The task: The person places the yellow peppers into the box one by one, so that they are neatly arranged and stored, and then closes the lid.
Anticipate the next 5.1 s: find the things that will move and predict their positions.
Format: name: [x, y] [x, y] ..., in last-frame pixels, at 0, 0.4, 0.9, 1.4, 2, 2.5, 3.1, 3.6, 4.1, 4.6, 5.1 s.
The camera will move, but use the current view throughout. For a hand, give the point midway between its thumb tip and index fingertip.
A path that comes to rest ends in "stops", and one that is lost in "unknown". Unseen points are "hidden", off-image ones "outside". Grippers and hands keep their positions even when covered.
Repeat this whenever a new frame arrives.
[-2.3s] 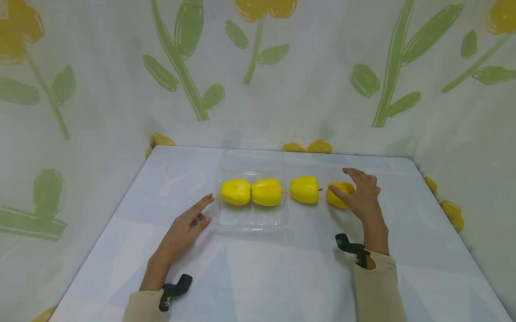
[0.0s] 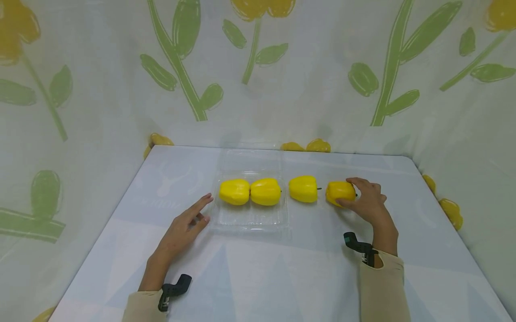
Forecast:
yellow bell pepper: [340, 193] [340, 193] [342, 190] [337, 186] [330, 184] [319, 183] [308, 184] [295, 185] [286, 186] [280, 186] [271, 188]
right hand: [341, 190] [341, 191] [343, 186] [339, 184] [331, 182] [321, 183] [309, 184] [296, 186] [286, 187] [281, 187] [272, 189]

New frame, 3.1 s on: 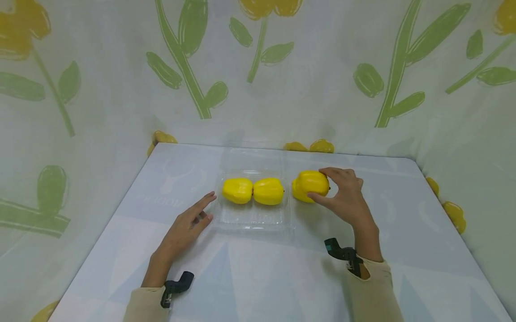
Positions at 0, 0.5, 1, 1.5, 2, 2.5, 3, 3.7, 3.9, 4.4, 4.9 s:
yellow bell pepper: [313, 184] [300, 185] [291, 185] [285, 186] [276, 187] [268, 189] [258, 193] [242, 200] [239, 204] [236, 208] [235, 210]
right hand: [312, 184] [300, 185] [290, 187] [285, 187] [275, 188] [266, 191] [256, 194] [240, 201] [236, 204] [232, 210] [232, 211]

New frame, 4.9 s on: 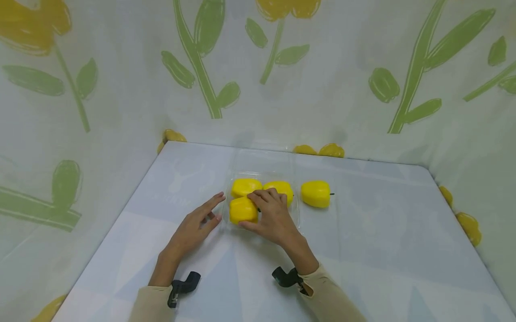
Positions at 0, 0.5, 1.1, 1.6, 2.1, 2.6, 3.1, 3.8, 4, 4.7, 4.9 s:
right hand: [241, 212] [241, 213] [242, 212] [253, 203] [279, 190] [299, 184] [315, 181] [321, 183] [321, 185] stops

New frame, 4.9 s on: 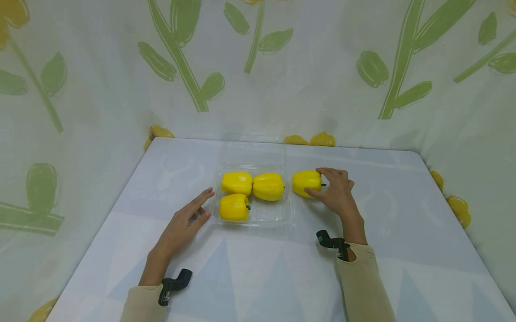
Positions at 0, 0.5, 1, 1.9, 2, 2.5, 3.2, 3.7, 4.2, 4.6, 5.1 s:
yellow bell pepper: [306, 183] [312, 181] [314, 178] [309, 176] [307, 176] [299, 179] [289, 184] [280, 190] [274, 195] [270, 201] [268, 203]
right hand: [310, 180] [315, 177] [318, 175] [313, 175] [312, 175] [303, 177] [291, 184] [281, 189] [276, 194] [272, 199] [271, 201]

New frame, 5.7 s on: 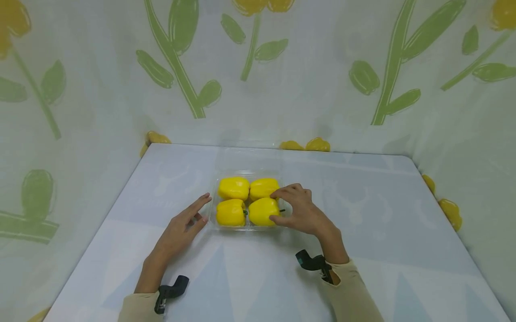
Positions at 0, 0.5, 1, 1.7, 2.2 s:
right hand: [268, 210] [269, 210] [268, 211] [288, 182] [290, 179]

